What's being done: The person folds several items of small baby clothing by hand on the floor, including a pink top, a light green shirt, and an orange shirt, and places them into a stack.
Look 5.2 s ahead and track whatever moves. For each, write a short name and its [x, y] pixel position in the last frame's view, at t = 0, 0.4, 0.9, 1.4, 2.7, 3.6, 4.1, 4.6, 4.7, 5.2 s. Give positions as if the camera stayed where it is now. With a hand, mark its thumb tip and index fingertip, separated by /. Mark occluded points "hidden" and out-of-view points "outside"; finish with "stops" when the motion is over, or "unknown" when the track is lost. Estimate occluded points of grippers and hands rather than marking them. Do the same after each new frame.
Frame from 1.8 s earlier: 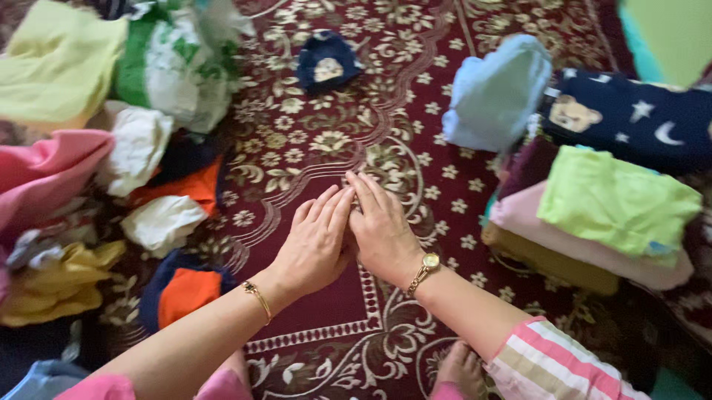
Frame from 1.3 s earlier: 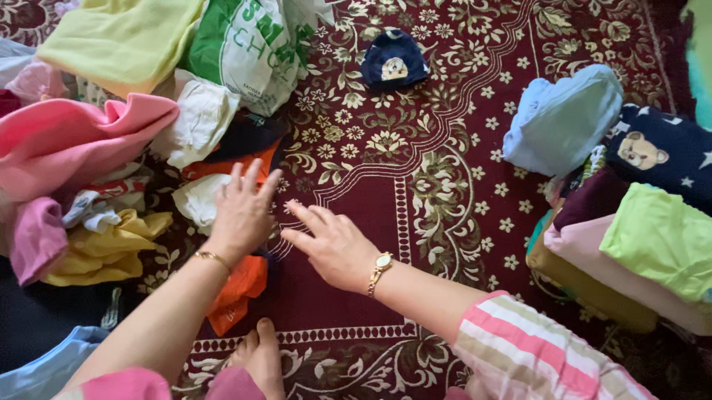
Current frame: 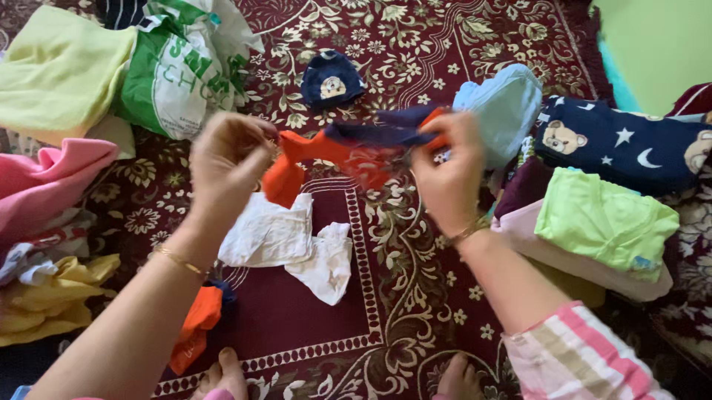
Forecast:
orange baby shirt with navy sleeve: [350, 150] [380, 191] [381, 190] [381, 191] [328, 267] [353, 198] [357, 202] stops
larger white baby garment: [267, 231] [262, 227] [165, 183] stops
smaller white baby garment: [326, 263] [332, 264] [226, 219] stops
left hand: [270, 149]/[261, 138] [313, 287]/[323, 247] [159, 215]/[158, 213] [290, 265]/[300, 239] [305, 220]/[307, 223] [290, 134]/[278, 115] [317, 288]/[319, 255] [292, 286]/[303, 290] [290, 300]/[300, 300] [332, 285]/[346, 260]
right hand: [417, 149]/[423, 140] [357, 273]/[346, 255] [376, 250]/[370, 213] [368, 243]/[375, 236] [359, 269]/[357, 261] [428, 175]/[436, 162] [405, 276]/[410, 257] [415, 268]/[408, 265] [413, 274]/[407, 269] [406, 269]/[407, 266]

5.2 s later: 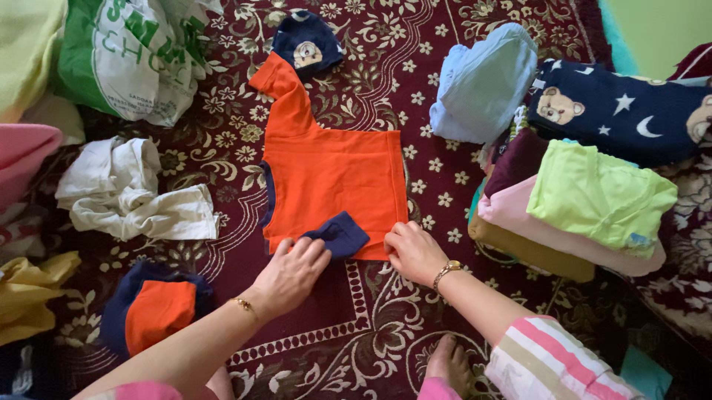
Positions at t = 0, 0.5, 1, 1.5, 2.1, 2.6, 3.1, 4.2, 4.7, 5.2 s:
orange baby shirt with navy sleeve: [334, 189] [332, 190] [335, 192] [333, 195] [335, 203] stops
left hand: [313, 275]/[327, 248] [298, 294]/[308, 299] [317, 352]/[330, 350] [288, 309]/[289, 303] [285, 301]/[293, 294] [270, 292]/[285, 279] [294, 293]/[314, 272] [280, 285]/[295, 266] [293, 285]/[311, 261] [274, 277]/[281, 265]
right hand: [391, 254]/[392, 251] [390, 253]/[391, 250] [392, 255]/[392, 250] [401, 256]/[395, 250] [400, 267]/[399, 263] [405, 281]/[399, 284] [397, 277]/[381, 270] [400, 280]/[384, 272] [370, 275]/[351, 259] [397, 270]/[394, 265]

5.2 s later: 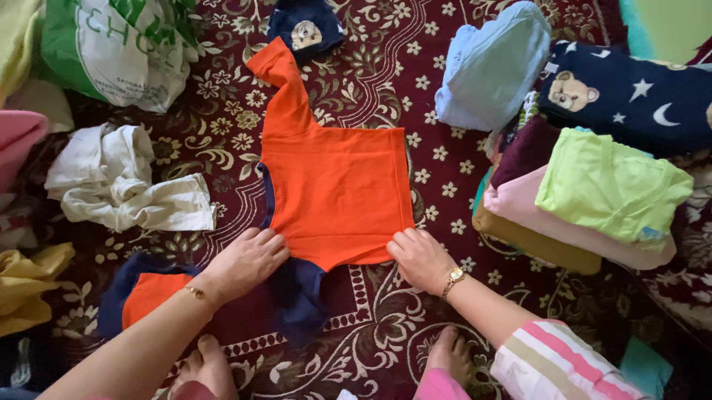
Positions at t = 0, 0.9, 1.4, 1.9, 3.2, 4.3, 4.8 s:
orange baby shirt with navy sleeve: [335, 194] [330, 211] [333, 215] [333, 213] [331, 212] [320, 196] [317, 192]
left hand: [274, 264]/[281, 252] [309, 264]/[327, 226] [275, 168]/[255, 139] [260, 138]/[244, 125] [262, 164]/[252, 154] [267, 285]/[280, 272] [259, 263]/[261, 261]
right hand: [399, 257]/[396, 252] [348, 268]/[332, 244] [383, 170]/[383, 148] [383, 154]/[391, 138] [385, 157]/[385, 142] [386, 259]/[379, 254] [384, 250]/[377, 245]

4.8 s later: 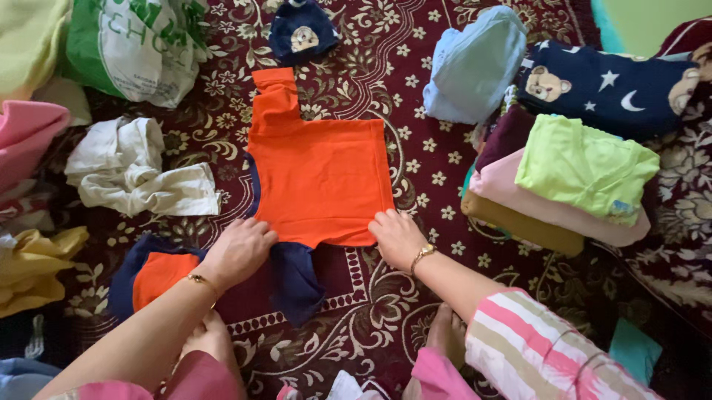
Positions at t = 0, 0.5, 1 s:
left hand: [265, 246]/[267, 244] [263, 205]/[262, 197] [265, 218]/[268, 203]
right hand: [382, 237]/[375, 232] [379, 197]/[384, 186] [296, 265]/[297, 260]

